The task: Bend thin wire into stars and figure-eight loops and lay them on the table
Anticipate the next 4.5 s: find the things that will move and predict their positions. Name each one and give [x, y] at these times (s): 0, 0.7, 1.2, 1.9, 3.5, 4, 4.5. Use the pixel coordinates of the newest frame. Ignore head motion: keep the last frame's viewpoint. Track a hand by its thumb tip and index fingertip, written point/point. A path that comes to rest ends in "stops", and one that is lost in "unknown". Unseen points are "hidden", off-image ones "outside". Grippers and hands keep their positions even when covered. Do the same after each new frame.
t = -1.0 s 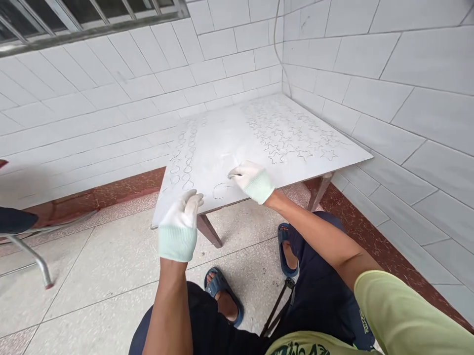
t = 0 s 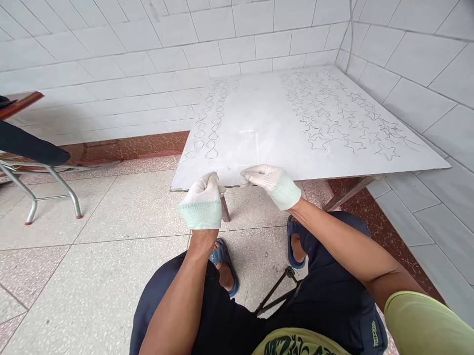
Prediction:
thin wire piece: [231, 181] [230, 189] [243, 188] [243, 191] [250, 206] [247, 201] [251, 199]
left hand: [214, 176]/[218, 175] [215, 178]/[221, 177] [240, 188]/[246, 196] [238, 188]/[243, 202] [248, 202]/[249, 217] [239, 191]/[243, 203] [249, 195]/[251, 203]
right hand: [243, 175]/[240, 176] [245, 176]/[242, 189] [246, 190]/[241, 190] [246, 192]/[241, 180] [253, 200]/[256, 212] [251, 202]/[255, 206] [250, 190]/[253, 199]

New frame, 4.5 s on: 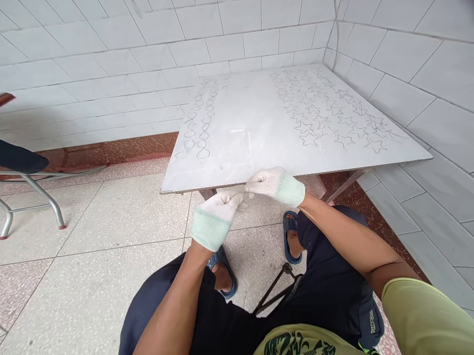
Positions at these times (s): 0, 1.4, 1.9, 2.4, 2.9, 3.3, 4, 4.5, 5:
thin wire piece: [245, 197] [244, 200] [246, 200] [247, 199] [243, 196] [245, 192] [239, 186] [239, 190] [236, 191]
left hand: [242, 193]/[245, 202] [239, 196]/[242, 209] stops

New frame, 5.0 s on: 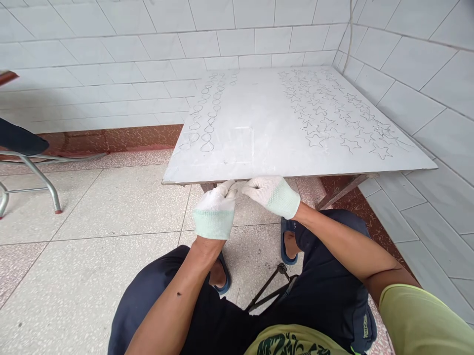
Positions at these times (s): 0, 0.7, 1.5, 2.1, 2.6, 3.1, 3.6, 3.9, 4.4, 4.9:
thin wire piece: [238, 186] [244, 189] [246, 191] [245, 191] [247, 185] [244, 186] [247, 187] [245, 188] [248, 191] [248, 194]
left hand: [234, 185]/[240, 190] [238, 191]/[239, 190] [242, 194]/[242, 191] [242, 196]/[244, 194] unknown
right hand: [242, 188]/[244, 198] [247, 190]/[252, 200] [250, 190]/[256, 201] [248, 187]/[255, 200] [246, 178]/[250, 191] [244, 183]/[250, 196] [250, 190]/[255, 199] [246, 184]/[254, 197] [249, 188]/[254, 197] [250, 191]/[255, 201]

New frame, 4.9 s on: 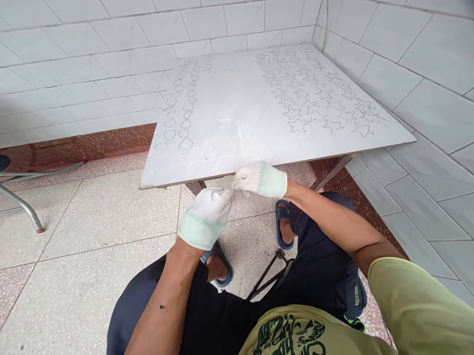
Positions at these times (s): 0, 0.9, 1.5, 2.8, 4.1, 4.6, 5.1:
thin wire piece: [233, 188] [231, 186] [226, 187] [227, 189] [220, 187] [225, 187] [231, 191]
left hand: [227, 196]/[231, 202] [224, 192]/[227, 190] [215, 194]/[219, 196] [216, 191]/[219, 202] [219, 188]/[226, 198] [221, 188]/[228, 191] [229, 191]/[230, 204]
right hand: [234, 186]/[240, 195] [233, 182]/[239, 192] [231, 182]/[237, 192] [232, 192]/[238, 201] [226, 190]/[226, 192] [227, 186]/[232, 195] [233, 188]/[243, 198]

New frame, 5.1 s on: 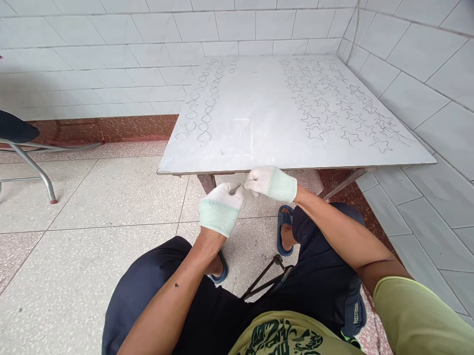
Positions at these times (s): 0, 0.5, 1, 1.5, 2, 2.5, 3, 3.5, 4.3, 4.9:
left hand: [241, 187]/[240, 200] [237, 190]/[238, 204] [240, 194]/[241, 204] [244, 195]/[244, 206] [237, 191]/[237, 205] [239, 188]/[237, 181] [236, 186]/[239, 191] [239, 185]/[230, 170] [239, 189]/[245, 197] [244, 187]/[250, 197]
right hand: [245, 185]/[254, 195] [244, 186]/[251, 193] [246, 186]/[252, 193] [247, 186]/[255, 195] [244, 181]/[256, 193] [249, 179]/[256, 191] [238, 182]/[243, 192] [244, 182]/[245, 189] [247, 183]/[249, 188] [243, 181]/[247, 185]

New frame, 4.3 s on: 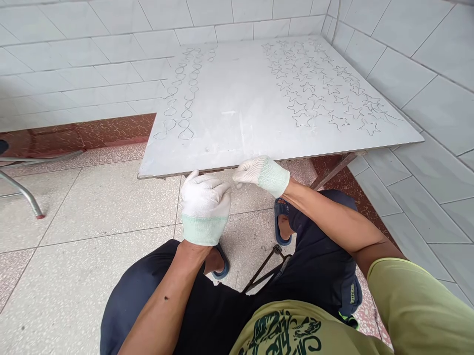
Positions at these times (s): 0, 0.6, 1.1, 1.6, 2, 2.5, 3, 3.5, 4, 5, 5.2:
thin wire piece: [233, 182] [233, 184] [236, 182] [231, 178] [233, 180] [231, 183] [231, 183] [228, 180] [223, 178] stops
right hand: [233, 180]/[236, 186] [229, 179]/[233, 183] [226, 177]/[233, 179] [227, 170]/[230, 177] [230, 179]/[235, 183] [236, 183]/[236, 189] [237, 183]/[243, 189] [234, 181]/[241, 188] [226, 178]/[234, 187] [226, 176]/[230, 185] [225, 176]/[230, 185]

